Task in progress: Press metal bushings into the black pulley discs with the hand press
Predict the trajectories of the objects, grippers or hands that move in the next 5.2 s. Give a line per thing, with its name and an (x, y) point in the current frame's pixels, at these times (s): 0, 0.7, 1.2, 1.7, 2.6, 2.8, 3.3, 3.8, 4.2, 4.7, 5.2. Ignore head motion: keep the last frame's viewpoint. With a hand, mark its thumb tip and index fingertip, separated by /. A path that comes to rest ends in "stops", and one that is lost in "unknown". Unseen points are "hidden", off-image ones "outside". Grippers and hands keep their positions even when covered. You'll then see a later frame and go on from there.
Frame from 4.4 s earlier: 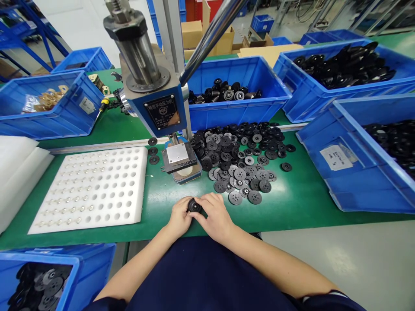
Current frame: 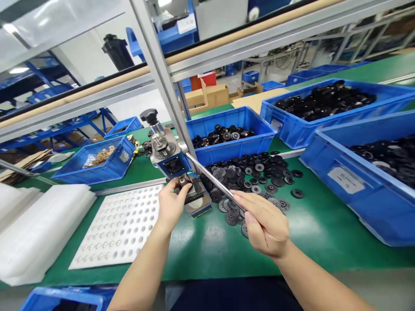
steel press lever with red knob: (220, 186) (220, 186) (218, 184) (208, 108) stops
black pulley assembly with metal shaft: (184, 183) (184, 184) (187, 183) (186, 217) (210, 247) (210, 246) (212, 249) (215, 251) (215, 251) (212, 250) (215, 253)
left hand: (188, 182)/(187, 182) (190, 182)/(187, 181) (192, 180)/(189, 180) (186, 206)/(186, 209) (204, 236)/(209, 239) (205, 237)/(210, 241) (208, 239)/(212, 245) (210, 242)/(215, 247) (210, 242)/(214, 245) (209, 244)/(212, 251) (210, 244)/(214, 248)
right hand: (249, 212)/(233, 198) (244, 202)/(234, 193) (242, 200)/(236, 195) (253, 224)/(244, 198) (216, 248)/(207, 236) (218, 246)/(208, 240) (218, 251)/(210, 242) (222, 254)/(214, 247) (220, 252)/(213, 245) (221, 252)/(211, 242) (221, 255)/(212, 245)

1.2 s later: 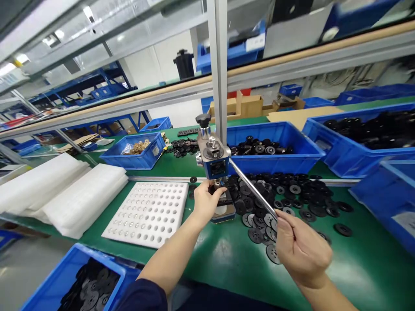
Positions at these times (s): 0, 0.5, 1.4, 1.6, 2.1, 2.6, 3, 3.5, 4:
steel press lever with red knob: (258, 195) (272, 122) stops
black pulley assembly with metal shaft: (217, 187) (214, 220) (234, 256) (233, 255) (235, 259) (238, 263) (236, 262) (234, 261) (236, 264)
left hand: (223, 186)/(219, 185) (217, 208)/(214, 211) (229, 244)/(232, 248) (230, 245)/(232, 251) (233, 248)/(234, 255) (234, 252)/(236, 259) (233, 252)/(235, 256) (232, 253)/(233, 262) (232, 254)/(234, 260)
right hand: (280, 218)/(274, 211) (298, 245)/(292, 215) (240, 259)/(233, 244) (243, 259)/(233, 249) (241, 263)/(233, 252) (244, 268)/(237, 259) (242, 265)/(235, 256) (245, 266)/(234, 252) (243, 269)/(234, 256)

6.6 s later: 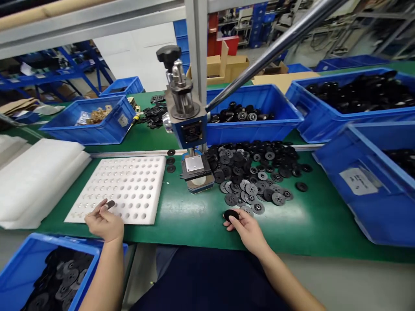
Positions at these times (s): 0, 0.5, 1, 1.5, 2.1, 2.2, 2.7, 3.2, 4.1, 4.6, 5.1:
metal bushing shaft: (108, 206) (209, 213) (206, 213) (204, 211) (203, 207) (202, 205) (201, 205) (199, 207) hidden hidden hidden
large black pulley disc: (231, 215) (222, 210) (211, 211) (205, 210) (203, 208) (202, 207) (200, 207) (199, 208) (205, 219) (206, 218) (201, 209)
small black pulley disc: (302, 187) (302, 187) (302, 187) (302, 187) (298, 190) (300, 190) (215, 215) (215, 215) (207, 219) (208, 218) (203, 207)
left hand: (108, 205)/(106, 206) (214, 219)/(209, 211) (210, 218)/(210, 212) (207, 216)/(206, 210) (207, 214)/(203, 210) (207, 214)/(202, 210) (205, 211)/(203, 211) (207, 213)/(205, 211) (206, 220)/(211, 218) (207, 220)/(212, 219) (201, 218)/(199, 211)
right hand: (230, 215)/(228, 214) (223, 212)/(219, 205) (217, 222)/(209, 204) (212, 229)/(204, 207) (297, 188)/(294, 182) (296, 189)/(292, 183) (216, 217)/(213, 210) (211, 220)/(214, 210) (204, 223)/(204, 214) (205, 223)/(204, 212) (216, 217)/(215, 202)

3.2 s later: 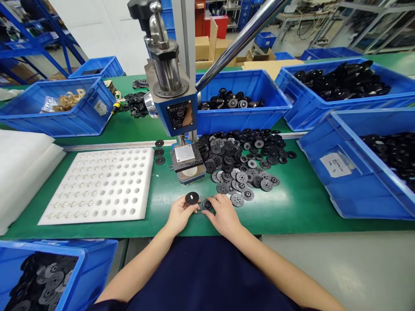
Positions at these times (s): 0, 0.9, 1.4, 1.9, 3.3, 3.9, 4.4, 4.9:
steel press lever with red knob: (237, 45) (237, 45) (237, 45) (237, 45) (307, 120) (262, 145) (244, 148) hidden
large black pulley disc: (192, 199) (198, 209) (199, 209) (193, 200) (183, 148) stops
small black pulley disc: (207, 205) (200, 209) (200, 208) (196, 197) hidden hidden hidden hidden
left hand: (199, 203)/(198, 201) (199, 210)/(204, 207) (199, 210)/(204, 209) (194, 208)/(191, 201) (189, 148)/(187, 143) stops
right hand: (203, 209)/(206, 199) (197, 214)/(197, 204) (198, 214)/(196, 203) (209, 207)/(208, 192) unknown

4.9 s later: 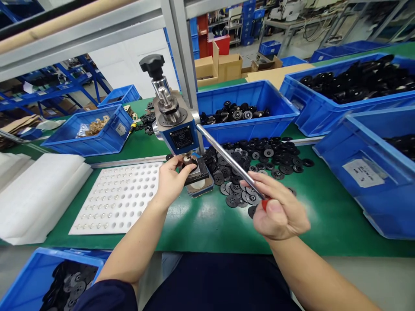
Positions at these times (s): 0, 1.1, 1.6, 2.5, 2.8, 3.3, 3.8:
steel press lever with red knob: hidden (268, 156) (269, 18) stops
large black pulley disc: (189, 163) (186, 168) (208, 218) (211, 222) (218, 227) (247, 156) hidden
small black pulley disc: hidden hidden (210, 217) (213, 222) (222, 228) (251, 157) hidden
left hand: (193, 164)/(191, 159) (191, 169)/(187, 167) (204, 214)/(208, 212) (206, 212)/(208, 225) (212, 218)/(211, 224) (208, 219)/(206, 214) (215, 223)/(211, 219)

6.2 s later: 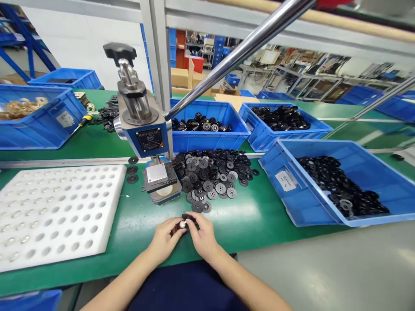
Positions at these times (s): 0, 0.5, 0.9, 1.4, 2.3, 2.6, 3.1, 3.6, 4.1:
metal bushing shaft: (182, 225) (181, 222) (180, 219) (179, 219) (175, 220) (177, 221) (178, 226) (178, 225) (151, 207)
large black pulley disc: (190, 219) (181, 220) (180, 220) (179, 219) (175, 221) (177, 222) (177, 225) (177, 224) (160, 204)
small black pulley disc: hidden hidden (239, 181) (248, 200) (193, 226) (186, 222) (179, 226) (179, 225) (166, 200)
left hand: (185, 227)/(186, 223) (181, 226)/(183, 227) (180, 224)/(180, 221) (180, 222)/(180, 221) (177, 225)/(179, 223) (177, 225)/(181, 223) (180, 227)/(183, 223) (177, 226)/(183, 223) (158, 214)/(152, 206)
right hand: (189, 220)/(183, 215) (190, 232)/(180, 218) (232, 185)/(232, 175) (244, 198)/(246, 191) (188, 231)/(191, 220) (183, 227)/(185, 213) (174, 231)/(176, 218) (174, 230)/(175, 217) (196, 218)/(192, 211)

